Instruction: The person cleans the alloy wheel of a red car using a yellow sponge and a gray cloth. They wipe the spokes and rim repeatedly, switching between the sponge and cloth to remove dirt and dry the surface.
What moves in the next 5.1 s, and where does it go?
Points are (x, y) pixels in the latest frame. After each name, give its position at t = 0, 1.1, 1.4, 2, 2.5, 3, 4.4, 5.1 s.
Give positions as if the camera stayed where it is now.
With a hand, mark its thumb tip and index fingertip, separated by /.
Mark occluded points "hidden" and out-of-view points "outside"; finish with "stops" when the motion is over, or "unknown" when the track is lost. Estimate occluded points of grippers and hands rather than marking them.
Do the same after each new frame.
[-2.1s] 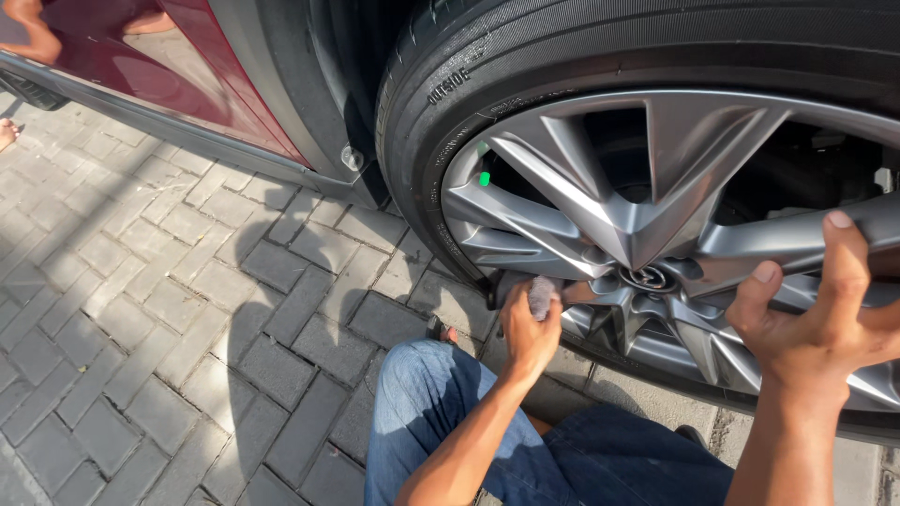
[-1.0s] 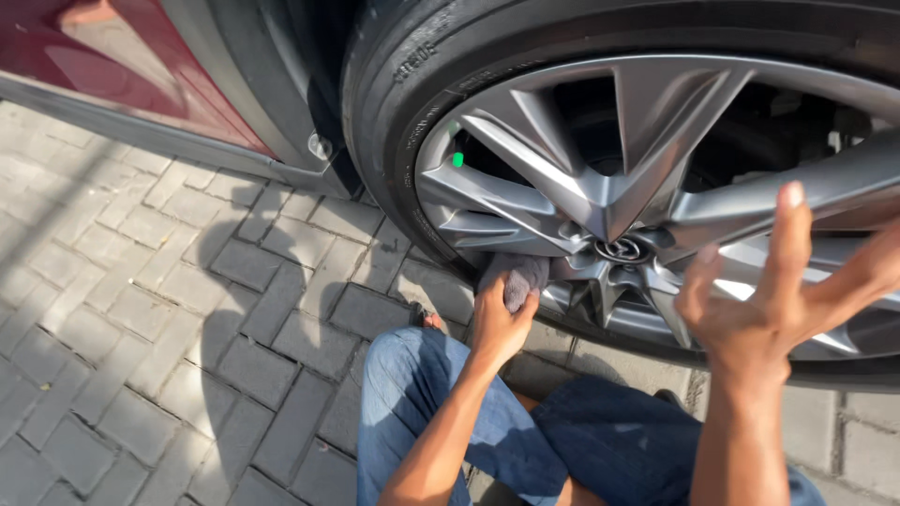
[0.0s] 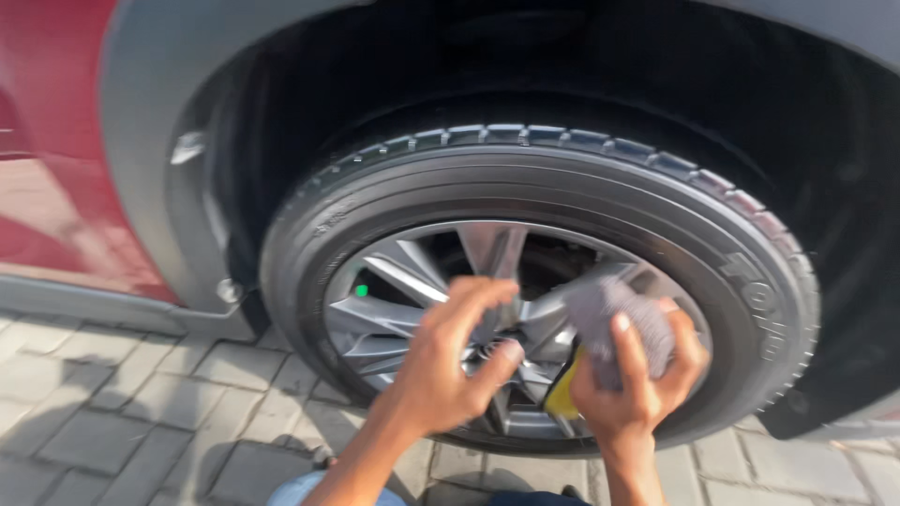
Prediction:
gray and yellow microfiber cloth: (612, 337) (610, 306) (616, 296) (628, 292) (613, 296) (597, 304) (607, 350) (647, 343)
left hand: (515, 343)/(517, 289) (499, 301)/(530, 259) (498, 300)/(529, 258) (493, 294)/(529, 257) (494, 294)/(528, 255) (494, 294)/(528, 254) (507, 301)/(530, 254) (501, 296)/(529, 252)
right hand: (605, 336)/(618, 321) (540, 322)/(537, 292) (559, 318)/(566, 280) (579, 314)/(594, 277) (584, 321)/(589, 295) (562, 325)/(552, 307) (549, 370)/(558, 336) (625, 357)/(612, 330)

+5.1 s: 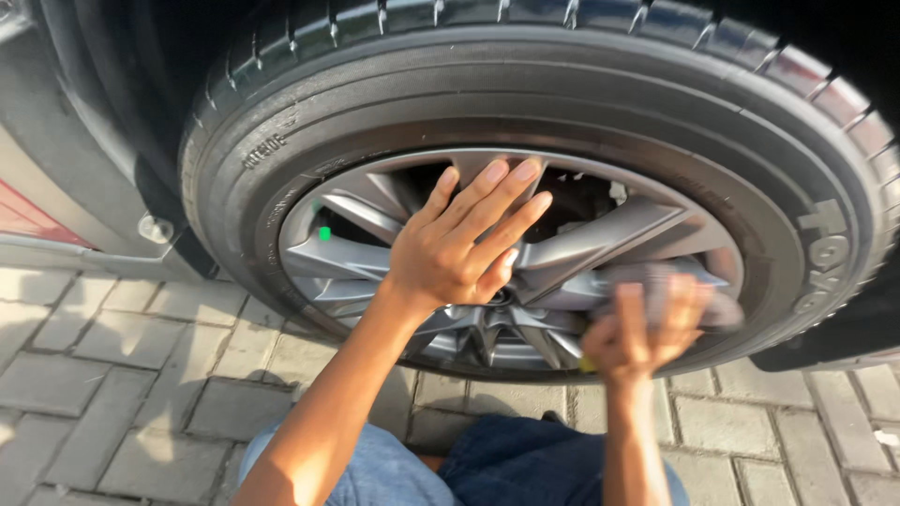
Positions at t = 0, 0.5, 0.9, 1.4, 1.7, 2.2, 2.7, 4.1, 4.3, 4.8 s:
gray and yellow microfiber cloth: (661, 302) (603, 311) (622, 356) (610, 354) (614, 357) (607, 353) (595, 351) (601, 348) stops
right hand: (633, 315)/(623, 285) (572, 332)/(551, 304) (608, 376)/(614, 341) (603, 355)/(628, 328) (613, 364)/(633, 331) (606, 359)/(611, 328) (589, 365)/(583, 333) (563, 353)/(596, 319) (575, 349)/(607, 316) (586, 351)/(617, 318)

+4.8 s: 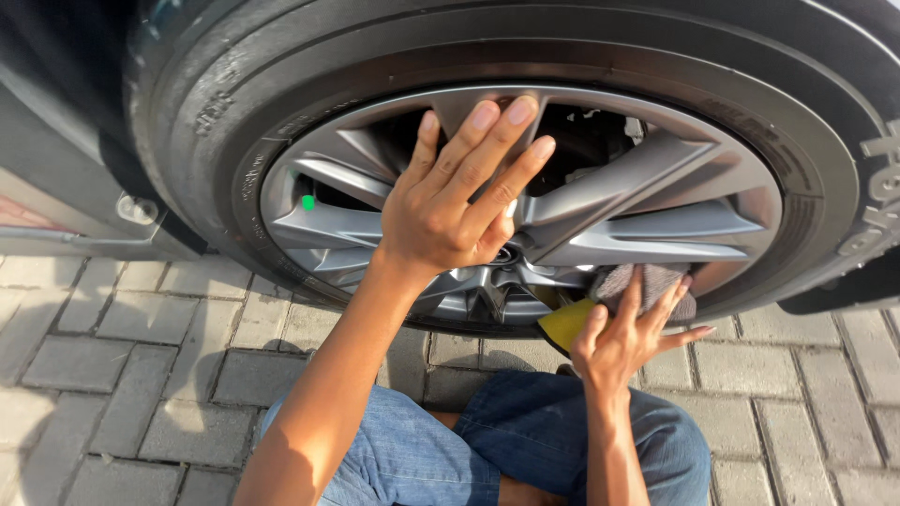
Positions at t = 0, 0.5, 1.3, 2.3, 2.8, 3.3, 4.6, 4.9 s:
gray and yellow microfiber cloth: (623, 299) (619, 305) (612, 342) (559, 424) (423, 482) hidden (595, 236) (703, 224)
left hand: (504, 203)/(546, 142) (507, 205)/(552, 143) (497, 196)/(550, 141) (492, 345)/(505, 361) (469, 323)/(474, 323) (466, 270)/(510, 209) (491, 174)/(548, 130) (476, 167)/(549, 130)
right hand: (605, 304)/(638, 265) (603, 316)/(633, 276) (662, 337)/(662, 326) (668, 397)/(632, 349) outside unknown

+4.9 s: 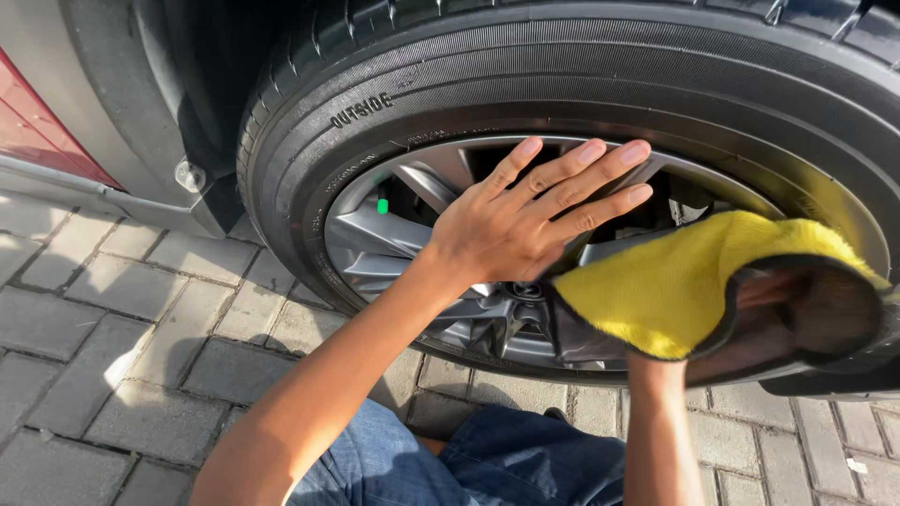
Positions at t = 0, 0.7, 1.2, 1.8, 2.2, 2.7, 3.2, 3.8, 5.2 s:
gray and yellow microfiber cloth: (710, 292) (649, 312) (614, 394) (648, 286) (611, 300) (676, 275) (628, 300) (642, 301) (664, 297)
left hand: (560, 206)/(644, 188) (547, 208)/(641, 188) (545, 209)/(640, 187) (569, 214)/(646, 183) (575, 213)/(644, 186) (558, 205)/(645, 187) (568, 213)/(642, 186) (585, 240)/(642, 184) (587, 243)/(644, 185)
right hand: (606, 287)/(630, 259) (594, 322)/(621, 299) (643, 381)/(666, 366) (702, 275)/(680, 274) (558, 312)/(599, 239) (648, 247)/(702, 215) (575, 286)/(618, 238) (587, 281)/(621, 231) (616, 274)/(651, 215)

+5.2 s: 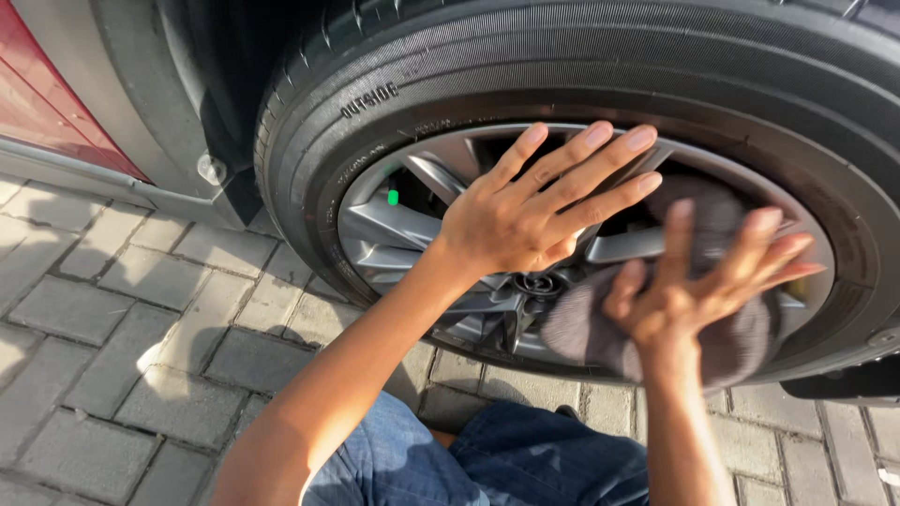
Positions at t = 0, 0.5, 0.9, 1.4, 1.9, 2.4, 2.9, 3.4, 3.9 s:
gray and yellow microfiber cloth: (675, 292) (636, 313) (662, 292) (643, 303) (693, 303) (656, 314) (699, 309) (700, 313) (629, 310)
left hand: (592, 235)/(652, 177) (577, 211)/(648, 178) (580, 216)/(652, 178) (585, 237)/(650, 178) (582, 216)/(650, 177) (583, 215)/(653, 177) (581, 214)/(651, 174) (583, 219)/(652, 177) (587, 225)/(651, 181)
right hand: (626, 269)/(663, 210) (581, 294)/(597, 243) (615, 286)/(634, 242) (606, 274)/(639, 227) (650, 301)/(699, 275) (641, 312)/(654, 301) (664, 309)/(721, 277) (657, 316)/(708, 291) (616, 319)/(651, 283)

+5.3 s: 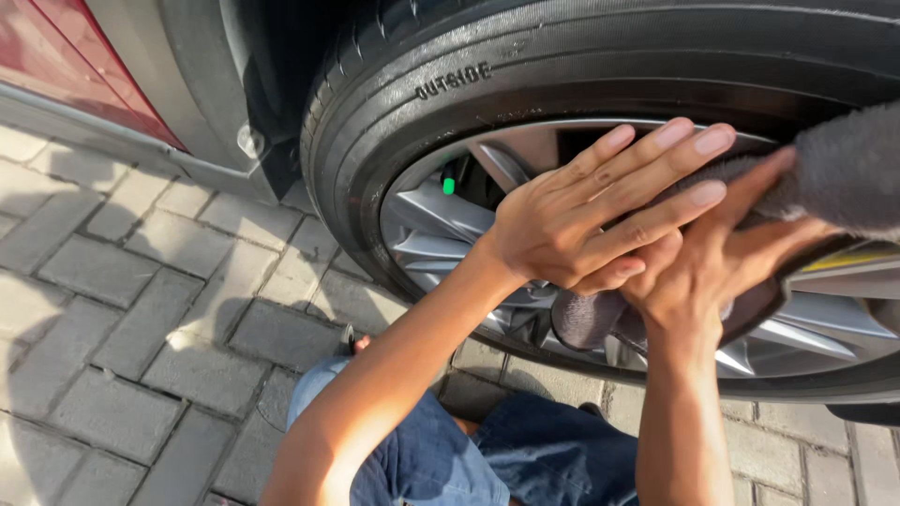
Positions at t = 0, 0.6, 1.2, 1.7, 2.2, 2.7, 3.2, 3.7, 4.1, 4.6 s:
gray and yellow microfiber cloth: (766, 225) (751, 233) (686, 243) (694, 233) (693, 238) (635, 318) (608, 450) (535, 216) (535, 206) (545, 238)
left hand: (637, 275)/(707, 187) (626, 306)/(706, 194) (622, 305)/(686, 195) (621, 302)/(682, 196) (627, 301)/(686, 191) (641, 308)/(697, 182) (638, 472)/(662, 416) (557, 260)/(623, 199) (584, 250)/(585, 194) (593, 280)/(613, 227)
right hand: (666, 221)/(756, 169) (642, 201)/(732, 168) (587, 220)/(667, 183) (592, 220)/(668, 163) (599, 227)/(647, 180) (606, 324)/(591, 317) (615, 383)/(629, 366) (784, 363)/(774, 352) (745, 338)/(871, 330) (693, 309)/(753, 281)

